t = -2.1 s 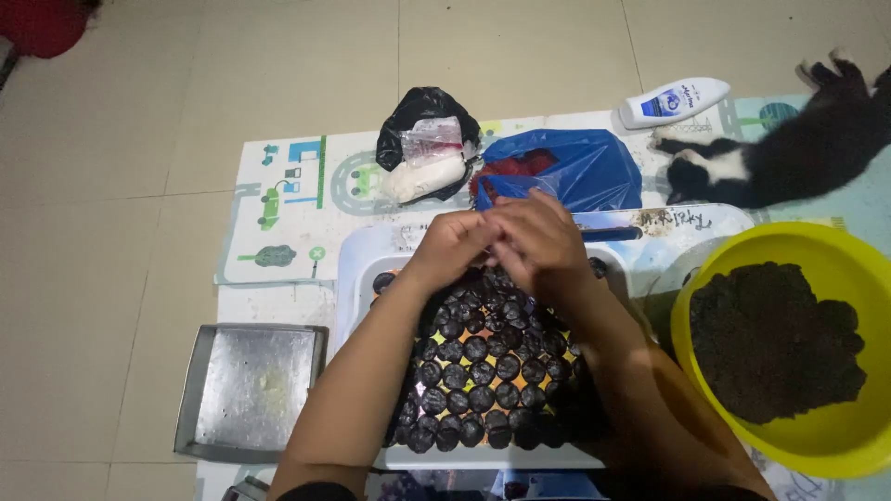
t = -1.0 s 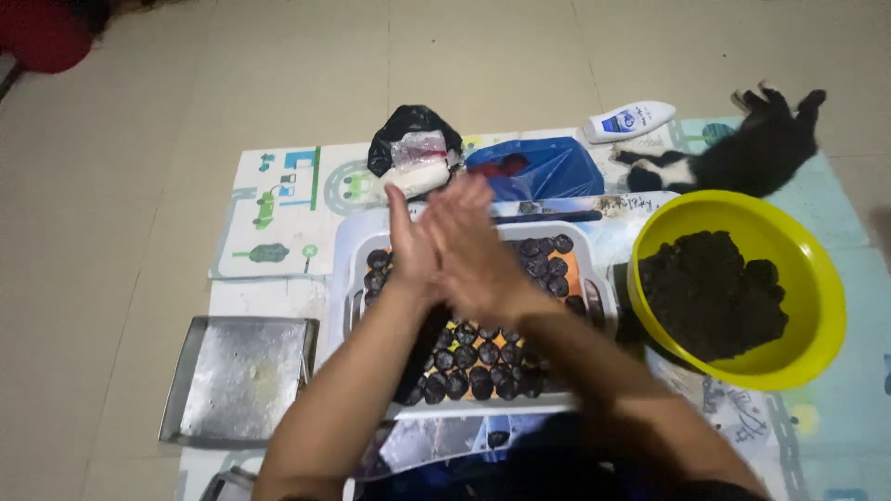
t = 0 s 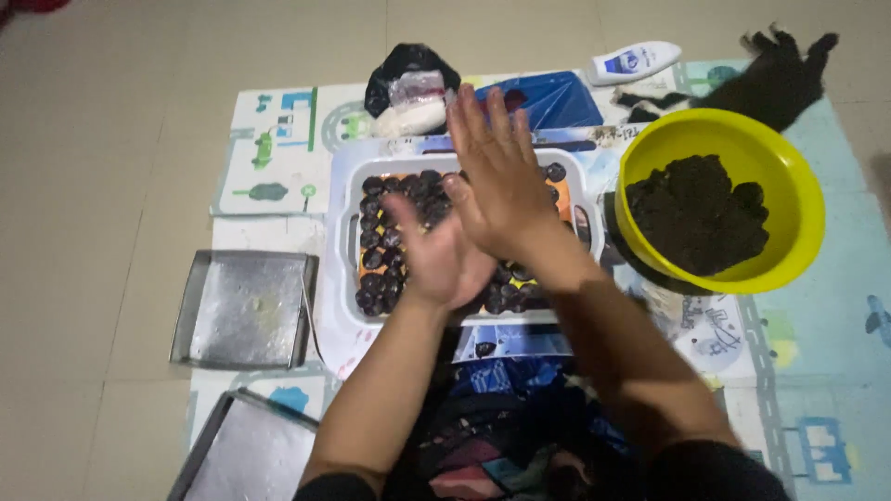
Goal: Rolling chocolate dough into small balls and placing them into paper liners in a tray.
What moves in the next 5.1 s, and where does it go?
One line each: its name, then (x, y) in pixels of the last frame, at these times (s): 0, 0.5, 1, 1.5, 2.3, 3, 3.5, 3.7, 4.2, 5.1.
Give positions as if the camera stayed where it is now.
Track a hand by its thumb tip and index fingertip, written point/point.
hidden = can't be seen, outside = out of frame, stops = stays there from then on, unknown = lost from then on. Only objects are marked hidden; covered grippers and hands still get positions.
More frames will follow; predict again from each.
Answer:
small chocolate dough ball: hidden hidden hidden hidden (482, 224) (501, 241) hidden hidden hidden hidden
left hand: (384, 204)/(516, 171) (374, 207)/(472, 160) (362, 197)/(463, 165) (399, 209)/(515, 199) (475, 229)/(470, 197) (492, 246)/(494, 231) (471, 250)/(476, 254) (467, 243)/(479, 235) (492, 261)/(484, 218) (490, 260)/(499, 257)
right hand: (449, 179)/(452, 104) (437, 251)/(438, 201) (417, 274)/(396, 220) (422, 232)/(421, 210) (486, 235)/(480, 215) (505, 248)/(510, 242) (700, 211)/(723, 211) (814, 206)/(818, 150) (498, 264)/(486, 239) (489, 266)/(483, 248)

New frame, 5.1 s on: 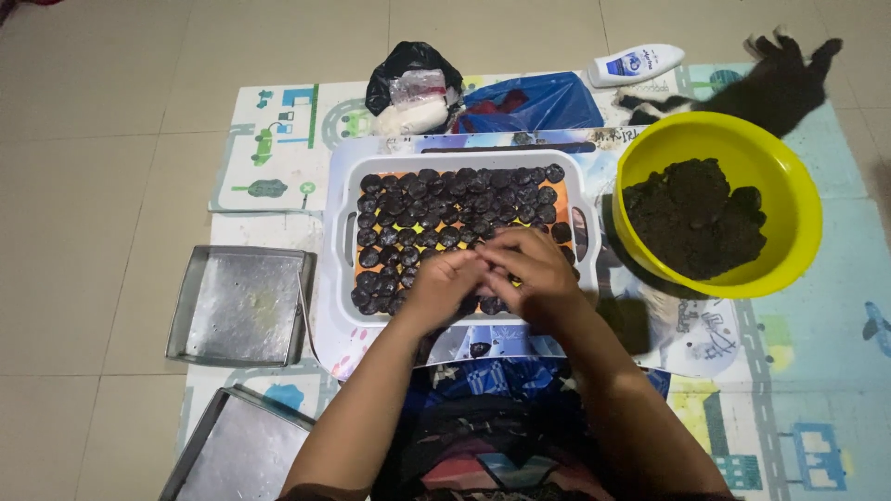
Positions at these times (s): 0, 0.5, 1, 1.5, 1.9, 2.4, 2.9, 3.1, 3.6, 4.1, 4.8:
small chocolate dough ball: hidden hidden (465, 114) (468, 144) stops
left hand: (488, 265)/(497, 262) (485, 251)/(490, 244) (471, 117)/(461, 88) (465, 156)/(465, 146) (468, 149)/(467, 136) (468, 158)/(463, 123) (467, 151)/(468, 152) (467, 146)/(470, 143) (468, 149)/(467, 144) (467, 149)/(465, 148) (465, 145)/(465, 128)
right hand: (487, 272)/(481, 253) (488, 277)/(484, 224) (473, 131)/(477, 103) (471, 146)/(468, 132) (475, 148)/(471, 128) (474, 149)/(471, 139) (477, 143)/(472, 137) (479, 141)/(473, 136) (477, 145)/(474, 133) (480, 146)/(471, 138) (478, 156)/(477, 135)

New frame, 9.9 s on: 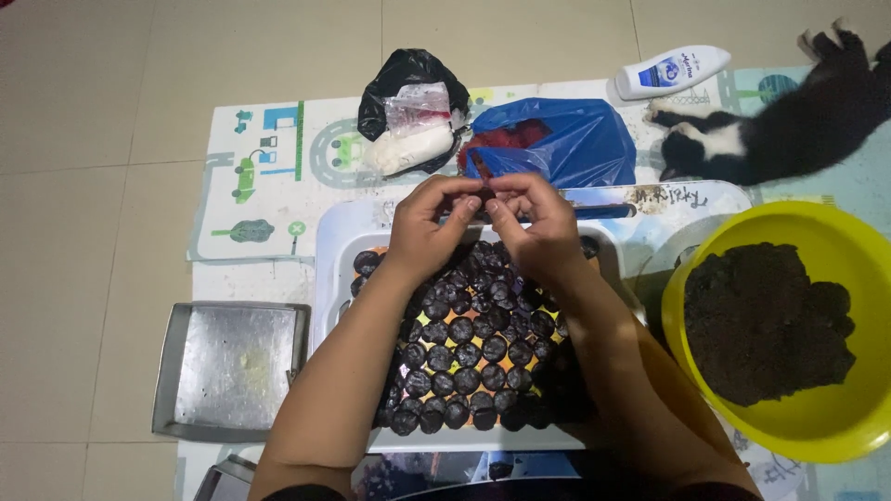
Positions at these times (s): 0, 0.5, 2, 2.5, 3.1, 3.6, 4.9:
small chocolate dough ball: (483, 196) (481, 195) (484, 197) (487, 195) (485, 227) hidden hidden
left hand: (477, 199)/(480, 184) (475, 198)/(475, 184) (477, 200)/(479, 185) (476, 201)/(481, 187) (432, 165)/(420, 122) (411, 212)/(407, 190) (409, 194)/(410, 191)
right hand: (497, 203)/(496, 181) (489, 210)/(488, 183) (492, 208)/(491, 182) (494, 209)/(493, 182) (501, 240)/(497, 228) (487, 312)/(474, 291) (738, 291)/(746, 233)

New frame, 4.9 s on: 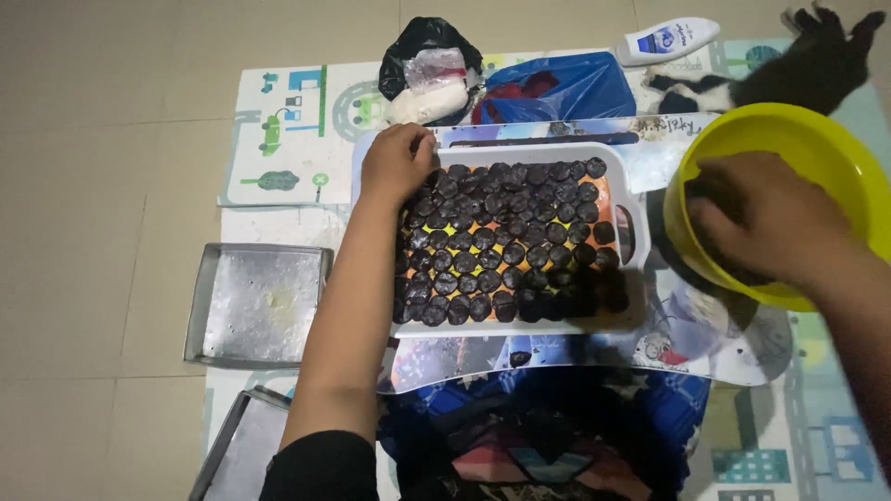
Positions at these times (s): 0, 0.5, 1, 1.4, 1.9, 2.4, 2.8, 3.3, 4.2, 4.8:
right hand: (706, 212)/(710, 167) (702, 263)/(688, 231) (704, 258)/(690, 237) (703, 247)/(697, 250) (712, 258)/(696, 249) (727, 273)/(714, 260) (740, 280)/(721, 267) (755, 283)/(747, 276) (780, 263)/(765, 234) (723, 271)/(716, 248)

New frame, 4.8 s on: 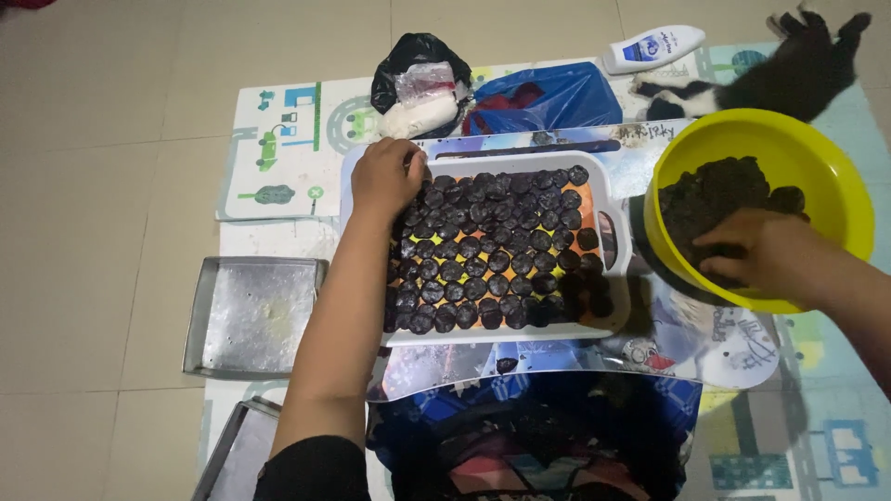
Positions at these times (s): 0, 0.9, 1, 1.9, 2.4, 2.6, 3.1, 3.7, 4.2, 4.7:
small chocolate dough piece: hidden (730, 234) (734, 203) (520, 170) (491, 168) (490, 170) (482, 172) (479, 165) hidden hidden
left hand: (419, 157)/(415, 157) (421, 158)/(416, 158) (420, 159)/(416, 159) (485, 120)/(525, 150) (485, 171)/(491, 170) (487, 175)/(487, 172) (478, 165)/(481, 168) (472, 163)/(475, 161) (480, 175)/(483, 163) (478, 170)/(482, 170)
right hand: (714, 272)/(707, 250) (721, 244)/(710, 226) (750, 218)/(735, 198) (531, 186)/(535, 168) (491, 171)/(489, 154) (492, 176)/(488, 160) (489, 173)/(485, 162) (493, 167)/(479, 139) (484, 188)/(481, 164) (477, 191)/(480, 158)

